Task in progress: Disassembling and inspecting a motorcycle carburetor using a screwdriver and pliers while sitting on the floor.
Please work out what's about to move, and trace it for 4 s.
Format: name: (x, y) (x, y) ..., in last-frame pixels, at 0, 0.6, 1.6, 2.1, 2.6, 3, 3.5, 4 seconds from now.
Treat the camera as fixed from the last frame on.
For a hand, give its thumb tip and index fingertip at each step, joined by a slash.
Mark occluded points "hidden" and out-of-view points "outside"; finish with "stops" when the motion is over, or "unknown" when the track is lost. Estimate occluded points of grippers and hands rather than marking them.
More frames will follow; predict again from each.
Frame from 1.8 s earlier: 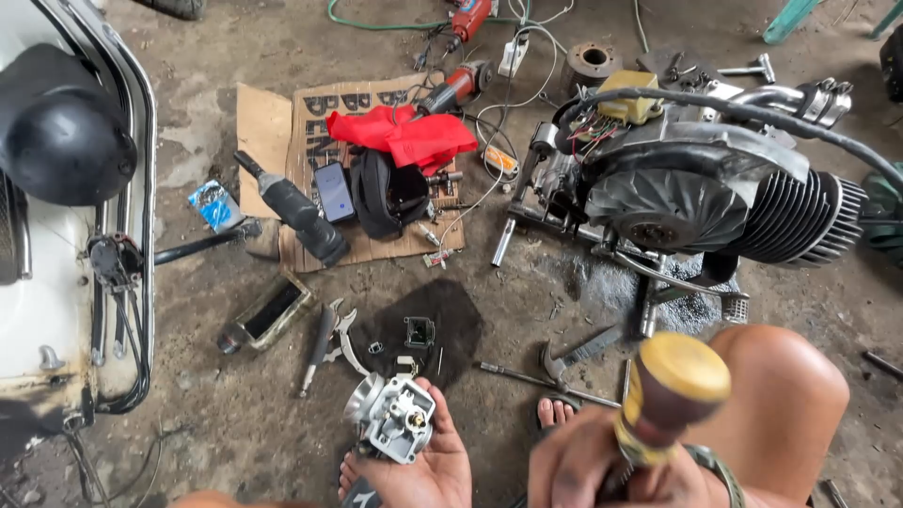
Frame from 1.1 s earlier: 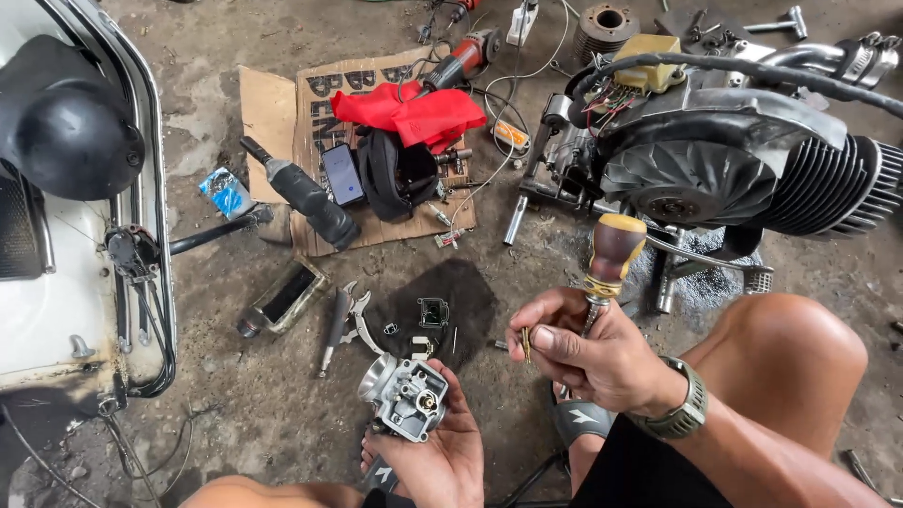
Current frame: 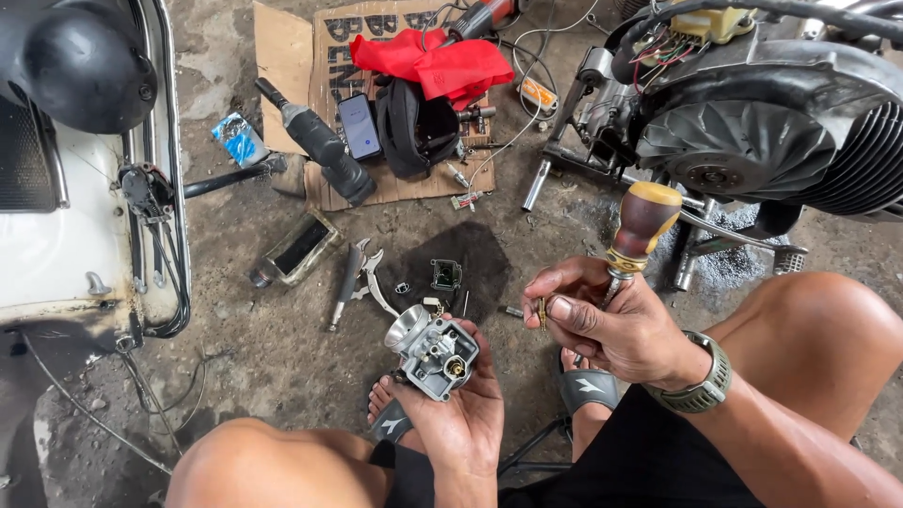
silver carburetor body: (433, 351) (432, 356) (439, 351) (439, 350) (445, 352) (360, 367) (288, 423) (298, 419)
screwdriver with brown and yellow handle: (631, 254) (642, 257) (646, 244) (633, 244) (604, 266) (529, 222) (488, 257) (487, 254)
long brass jet holder tube: (456, 367) (454, 374) (460, 367) (460, 365) (467, 368) (378, 376) (300, 426) (309, 425)
left hand: (385, 379)/(435, 318) (387, 380)/(433, 318) (407, 364)/(440, 315) (407, 353)/(437, 316) (414, 352)/(454, 320) (307, 388)/(351, 334) (262, 439)/(283, 390) (263, 436)/(286, 392)
right hand: (559, 308)/(532, 292) (564, 312)/(540, 300) (566, 298)/(546, 291) (559, 291)/(534, 281) (541, 313)/(517, 301) (487, 273)/(482, 266) (485, 271)/(491, 278) (488, 271)/(497, 262)

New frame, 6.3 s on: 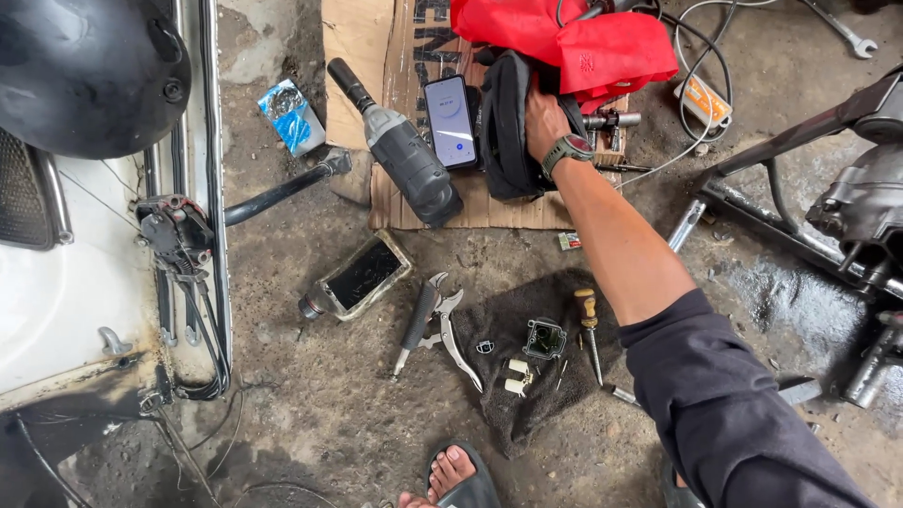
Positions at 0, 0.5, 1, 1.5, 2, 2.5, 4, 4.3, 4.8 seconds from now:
green and yellow pliers: hidden hidden (618, 148) (831, 489) hidden hidden hidden hidden hidden
right hand: (533, 122)/(526, 107) (552, 97)/(550, 85) (586, 153)/(621, 158) outside/(808, 444) unknown

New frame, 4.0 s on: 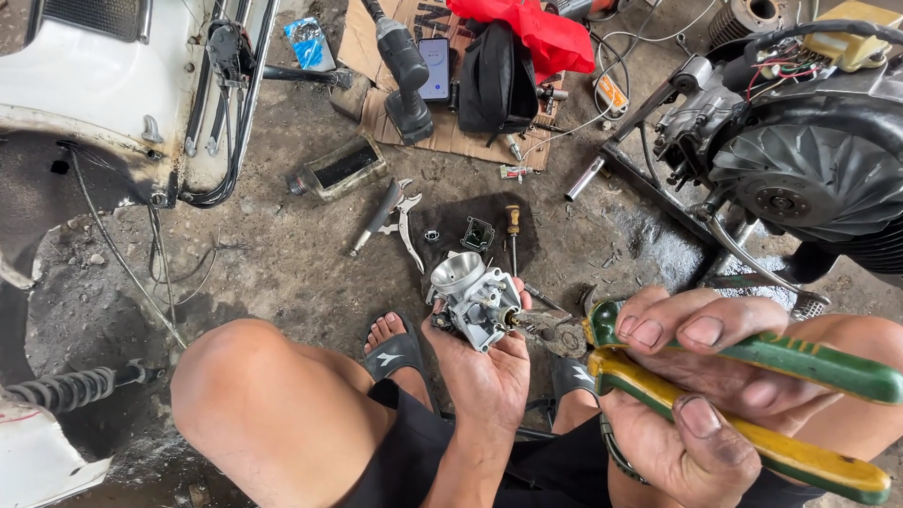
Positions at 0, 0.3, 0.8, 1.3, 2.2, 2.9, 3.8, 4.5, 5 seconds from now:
silver carburetor body: (476, 301) (487, 303) (503, 304) (356, 297) (331, 316) (349, 305) (445, 295) (451, 301) (451, 305)
green and yellow pliers: (677, 370) (674, 377) (667, 400) (613, 211) (452, 195) (453, 206) stops
long brass jet holder tube: (512, 319) (524, 322) (538, 321) (376, 296) (357, 320) (378, 311) (495, 310) (515, 311) (517, 313)
left hand: (441, 302)/(488, 269) (457, 301)/(506, 274) (463, 301)/(521, 280) (308, 316)/(347, 273) (289, 338)/(331, 293) (303, 321)/(338, 281) (411, 304)/(426, 274) (421, 313)/(455, 282) (418, 322)/(440, 284)
right hand: (689, 395)/(808, 355) (734, 423)/(746, 368) (678, 427)/(696, 393) (648, 161)/(643, 150) (445, 198)/(413, 181) (411, 205)/(425, 196) (537, 303)/(518, 280) (525, 316)/(523, 311) (524, 326)/(526, 308)

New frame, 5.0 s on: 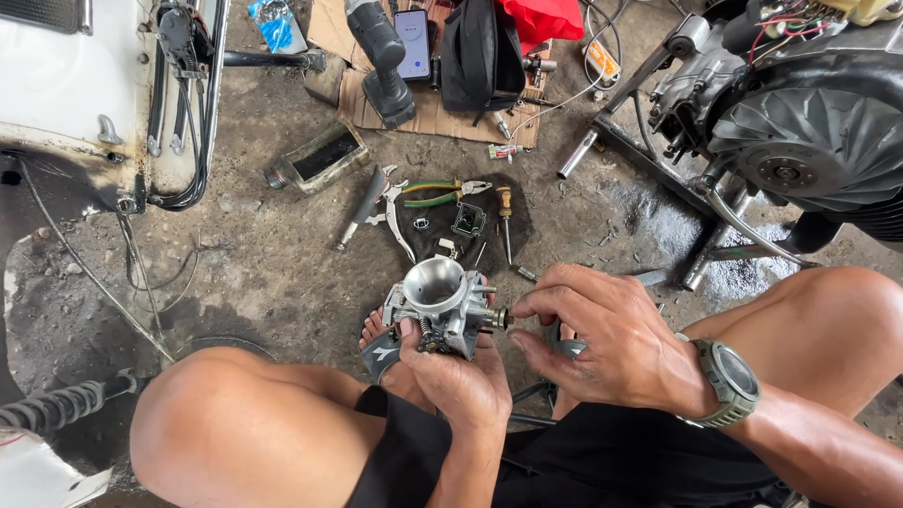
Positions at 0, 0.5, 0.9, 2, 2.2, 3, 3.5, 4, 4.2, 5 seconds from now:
left hand: (407, 326)/(429, 283) (409, 322)/(422, 282) (410, 323)/(427, 282) (410, 325)/(442, 283) (411, 323)/(438, 283) (411, 327)/(386, 306) (403, 325)/(373, 311) (404, 326)/(374, 312) (404, 329)/(378, 310) (401, 337)/(386, 305)

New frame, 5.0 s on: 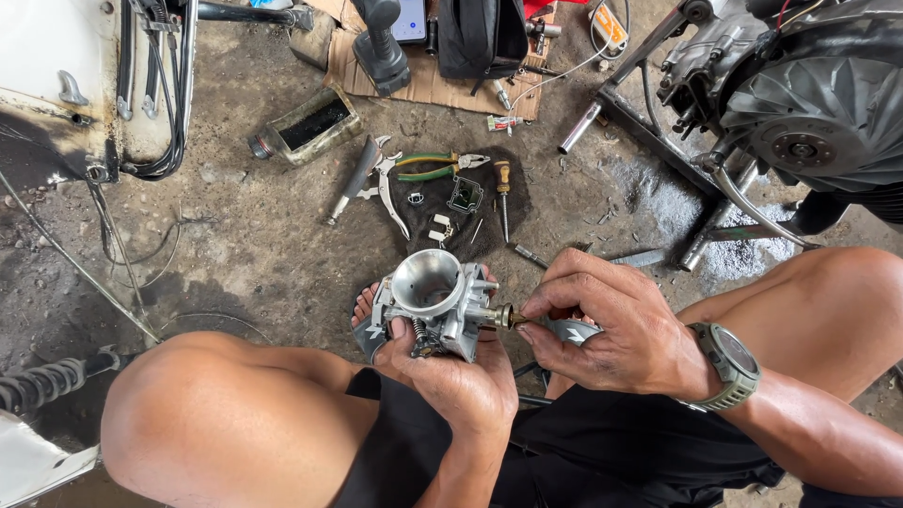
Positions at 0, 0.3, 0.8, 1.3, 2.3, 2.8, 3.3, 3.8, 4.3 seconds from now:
silver carburetor body: (435, 302) (434, 304) (431, 311) (449, 301) (374, 302) (326, 296) (354, 283) (386, 244) (389, 241)
long brass jet holder tube: (518, 317) (519, 318) (519, 323) (526, 326) (539, 207) hidden hidden hidden hidden
left hand: (398, 320)/(382, 285) (400, 325)/(372, 292) (392, 335)/(385, 290) (404, 304)/(447, 263) (330, 313)/(357, 260) (283, 319)/(325, 265) (304, 310)/(348, 258) (340, 250)/(372, 240) (354, 244)/(378, 264)
right hand: (524, 323)/(531, 309) (525, 327)/(531, 313) (525, 327)/(534, 313) (535, 332)/(542, 311) (553, 217)/(555, 207) (504, 238)/(507, 239) (505, 228)/(503, 223) (543, 215)/(546, 205) (444, 245)/(455, 220)

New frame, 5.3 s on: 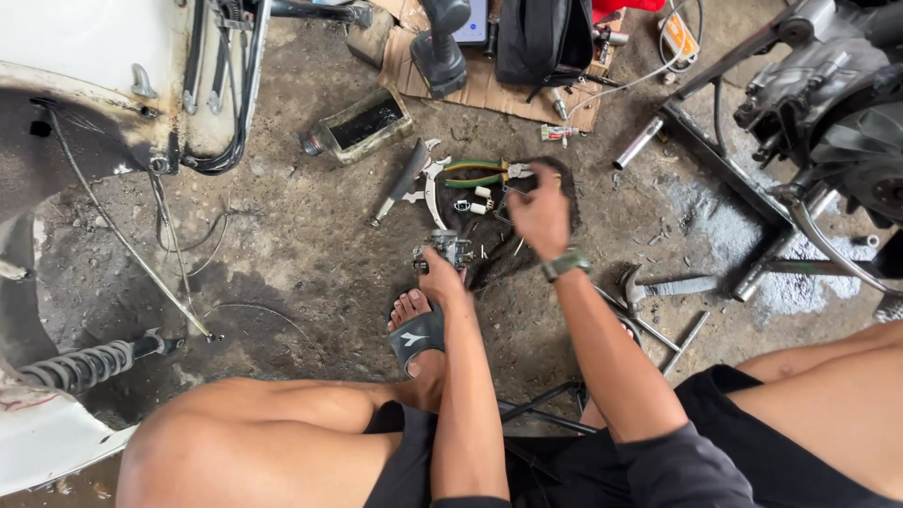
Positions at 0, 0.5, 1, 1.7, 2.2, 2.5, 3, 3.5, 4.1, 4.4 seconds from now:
silver carburetor body: (444, 253) (490, 241) stops
left hand: (429, 242)/(429, 268) (476, 237)/(466, 249) (442, 204)/(453, 204) (510, 10)/(551, 48) unknown
right hand: (504, 198)/(524, 173) (599, 178)/(622, 163) (603, 167)/(581, 142) (605, 21)/(586, 32) unknown

